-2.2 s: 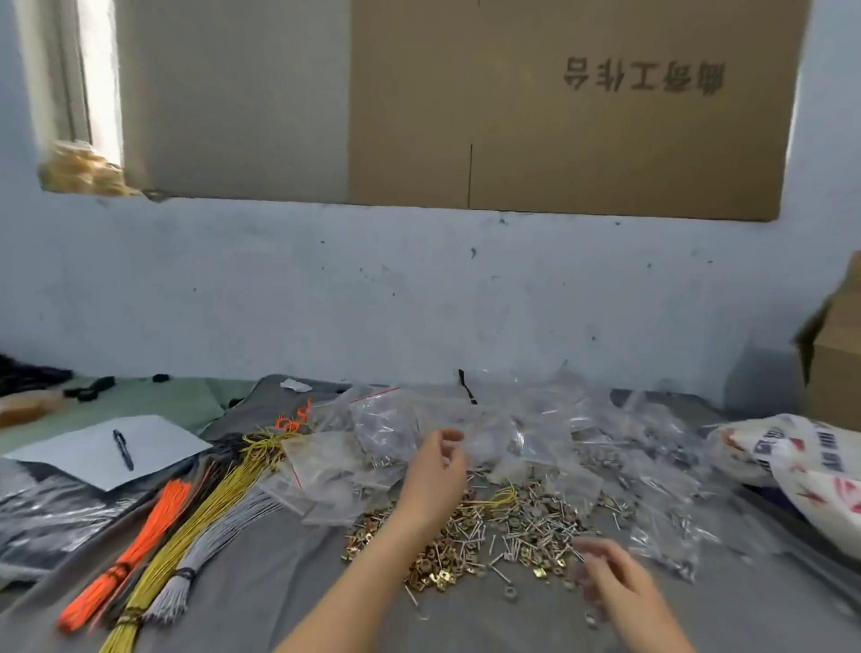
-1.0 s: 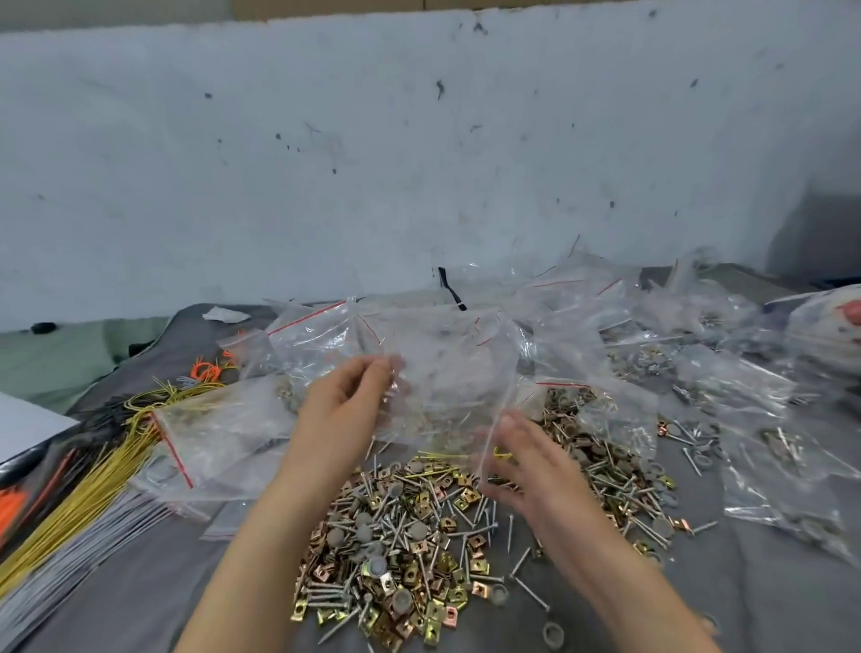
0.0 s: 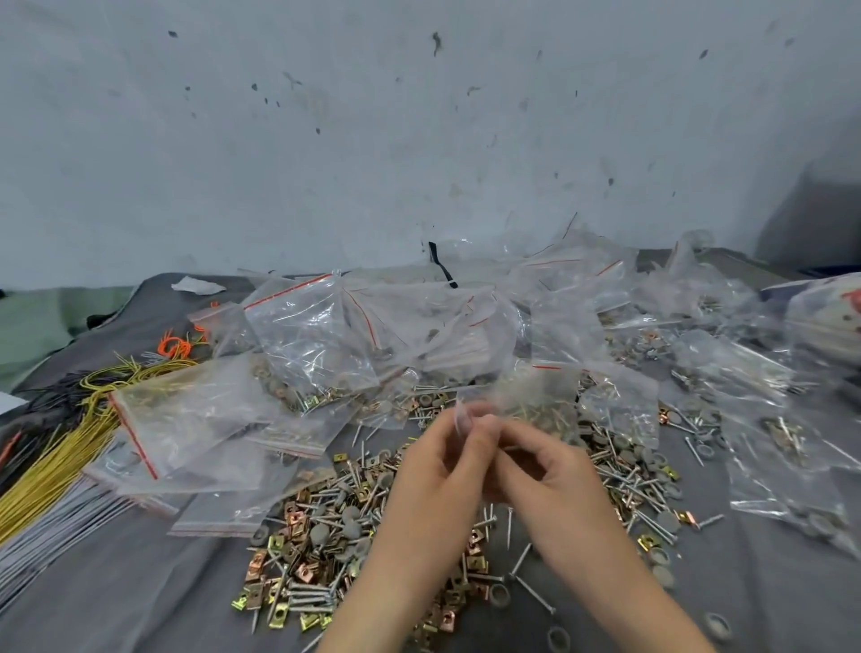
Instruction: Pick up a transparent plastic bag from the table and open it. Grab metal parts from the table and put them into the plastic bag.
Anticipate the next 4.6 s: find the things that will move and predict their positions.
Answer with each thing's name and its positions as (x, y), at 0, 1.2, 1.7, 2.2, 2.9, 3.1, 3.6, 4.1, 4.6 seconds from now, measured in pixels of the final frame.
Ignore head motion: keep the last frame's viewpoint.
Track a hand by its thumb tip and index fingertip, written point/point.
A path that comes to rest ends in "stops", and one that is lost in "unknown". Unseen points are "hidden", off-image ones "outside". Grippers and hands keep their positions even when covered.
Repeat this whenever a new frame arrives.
transparent zip bag: (525, 407) (535, 419) (493, 426) (501, 440) (516, 439) (494, 444) (487, 495) (489, 486) (589, 404)
left hand: (494, 423)/(504, 412) (480, 458)/(501, 458) (470, 427)/(470, 410) (473, 454)/(491, 430) (483, 459)/(500, 451) (494, 462)/(516, 467) (475, 466)/(515, 448) (477, 441)/(491, 448) (404, 454)/(422, 426)
right hand: (473, 436)/(457, 422) (467, 453)/(467, 423) (613, 404)/(618, 384) (572, 424)/(556, 416) (547, 434)/(566, 373) (492, 482)/(481, 389) (455, 533)/(468, 401) (461, 505)/(464, 427) (558, 378)/(602, 301)

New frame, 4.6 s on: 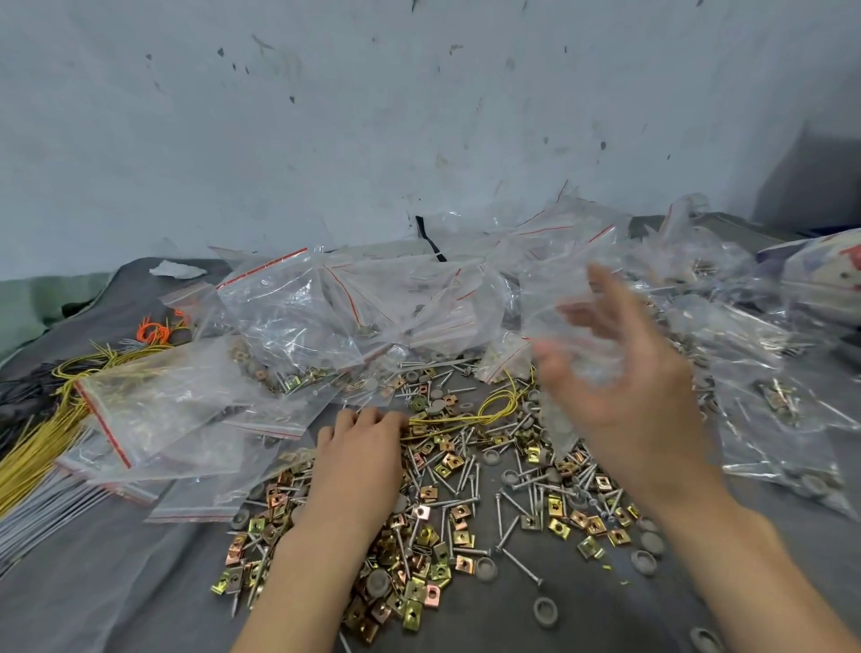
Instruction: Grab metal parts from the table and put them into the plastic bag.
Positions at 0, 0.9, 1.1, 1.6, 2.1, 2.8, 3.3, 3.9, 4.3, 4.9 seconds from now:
transparent zip bag: (572, 370) (467, 420) (484, 413) (552, 377) (496, 404) (473, 414) (475, 410) (478, 411) (472, 413) (477, 419)
left hand: (389, 432)/(407, 402) (420, 381)/(410, 330) (394, 390)/(384, 351) (400, 438)/(402, 419) (390, 435)/(386, 432) (436, 375)/(454, 373) (369, 399)/(380, 387) (370, 453)/(377, 447) (380, 432)/(374, 433) (457, 394)/(470, 378)
right hand: (538, 343)/(585, 260) (436, 446)/(462, 347) (448, 429)/(484, 331) (527, 362)/(582, 279) (460, 417)/(492, 322) (434, 439)/(471, 331) (439, 430)/(479, 322) (445, 434)/(480, 323) (445, 443)/(467, 336) (441, 444)/(463, 344)

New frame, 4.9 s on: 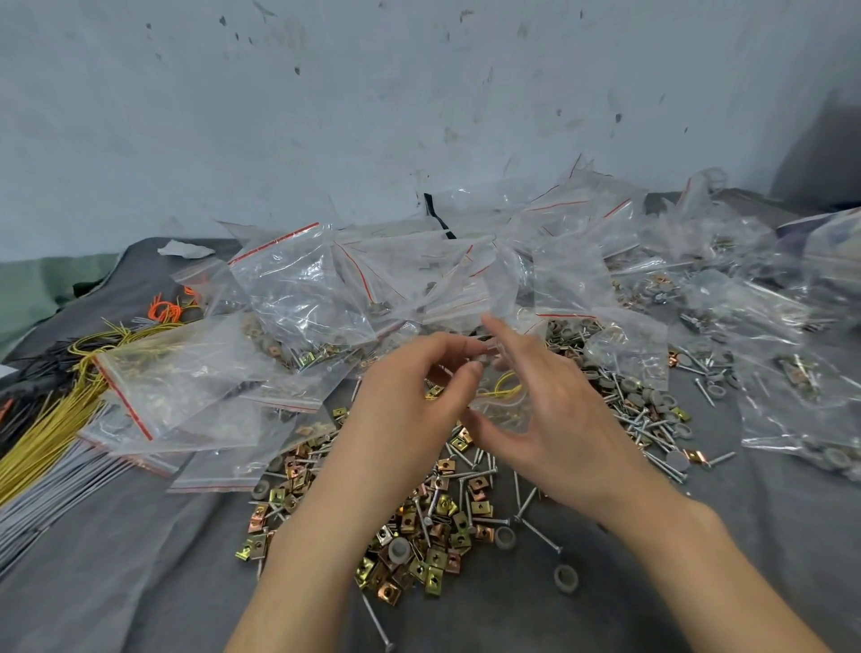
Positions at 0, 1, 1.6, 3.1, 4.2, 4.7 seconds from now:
left hand: (478, 365)/(491, 348) (429, 465)/(431, 453) (438, 372)/(447, 367) (349, 454)/(367, 446) (411, 350)/(425, 337) (486, 356)/(493, 337)

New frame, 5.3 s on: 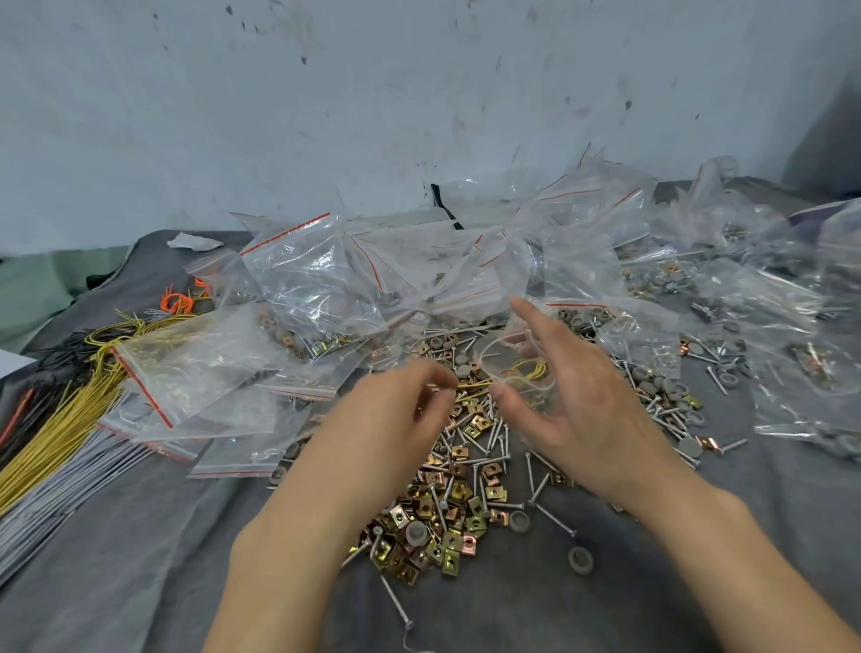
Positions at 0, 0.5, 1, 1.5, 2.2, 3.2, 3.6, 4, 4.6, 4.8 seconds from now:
transparent zip bag: (517, 373) (548, 359) (565, 353) (548, 354) (535, 364) (529, 370) (536, 370) (538, 365) stops
left hand: (456, 390)/(462, 383) (532, 510)/(522, 488) (545, 503)/(531, 486) (489, 379)/(488, 386) (428, 370)/(428, 365) (465, 454)/(480, 449) (477, 438)/(480, 437) (440, 402)/(455, 398) (433, 367)/(452, 344) (447, 363)/(454, 339)
right hand: (491, 386)/(512, 298) (522, 351)/(552, 262) (537, 337)/(574, 245) (520, 351)/(552, 258) (505, 360)/(539, 263) (505, 394)/(520, 304) (521, 390)/(534, 297) (522, 384)/(542, 291) stops

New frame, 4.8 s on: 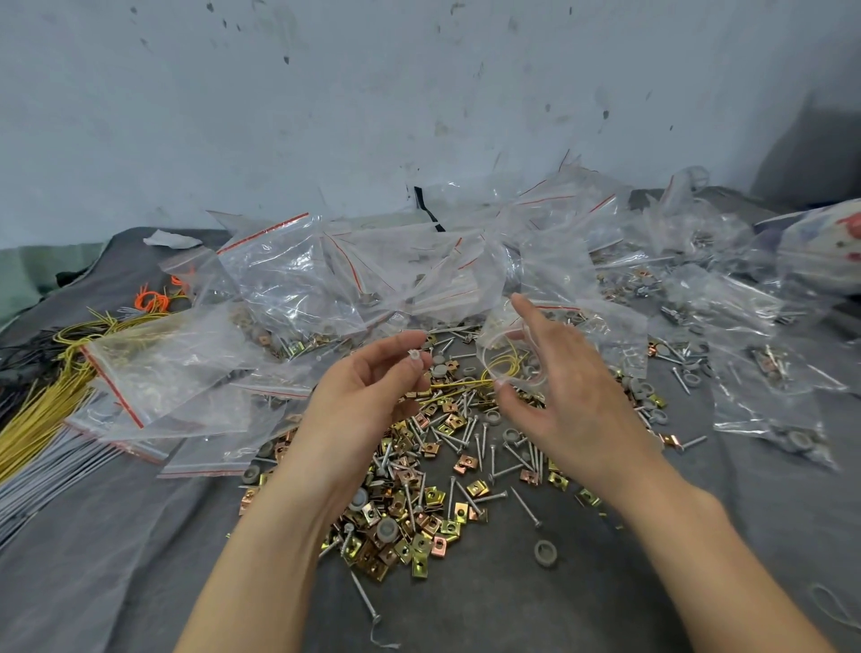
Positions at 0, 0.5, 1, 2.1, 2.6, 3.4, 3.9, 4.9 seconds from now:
transparent zip bag: (511, 361) (512, 360) (524, 370) (516, 359) (516, 356) (529, 367) (518, 357) (520, 358)
silver screw: (416, 355) (423, 325) hidden hidden hidden hidden hidden hidden
left hand: (420, 362)/(427, 338) (423, 334)/(443, 322) (504, 349)/(521, 336) (455, 415)/(465, 409) (432, 366)/(440, 355) (515, 340)/(515, 309) (452, 446)/(476, 438) (452, 431)/(453, 415)

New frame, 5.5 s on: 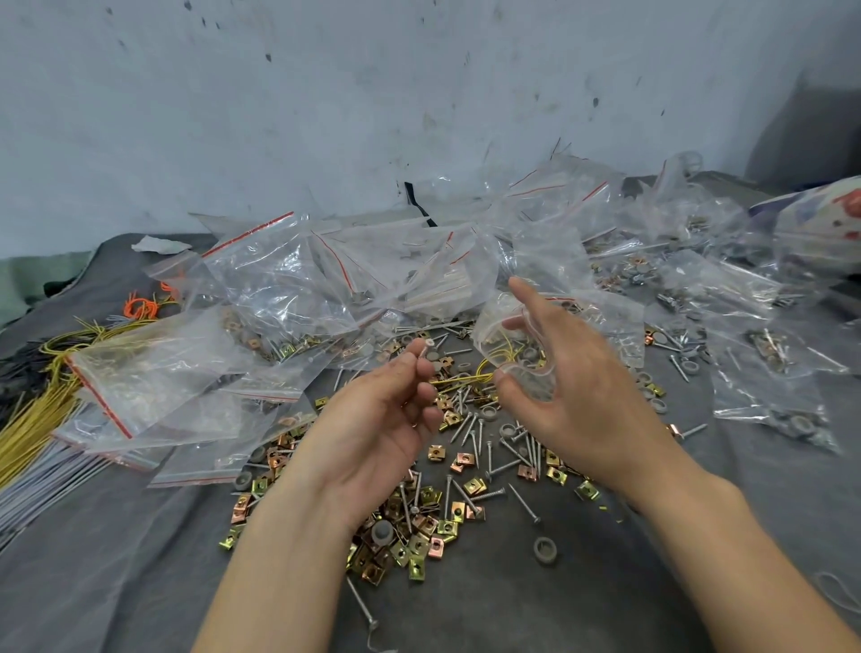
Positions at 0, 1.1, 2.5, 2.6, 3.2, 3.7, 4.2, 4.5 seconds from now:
transparent zip bag: (513, 350) (530, 360) (540, 346) (538, 346) (533, 347) (590, 332) (511, 355) (513, 347)
silver screw: hidden hidden hidden hidden (452, 313) (439, 296) (475, 317) hidden
left hand: (423, 360)/(430, 343) (514, 336)/(537, 320) (470, 371)/(472, 386) (456, 347)/(469, 351) (453, 335)/(462, 322) (430, 307)/(451, 309) (457, 297)/(475, 290) (455, 307)/(471, 292)
right hand: (496, 374)/(512, 280) (498, 380)/(513, 284) (516, 361)/(542, 266) (514, 361)/(540, 266) (512, 363)/(535, 268) (567, 307)/(618, 228) (482, 376)/(510, 269) (489, 373)/(525, 260)

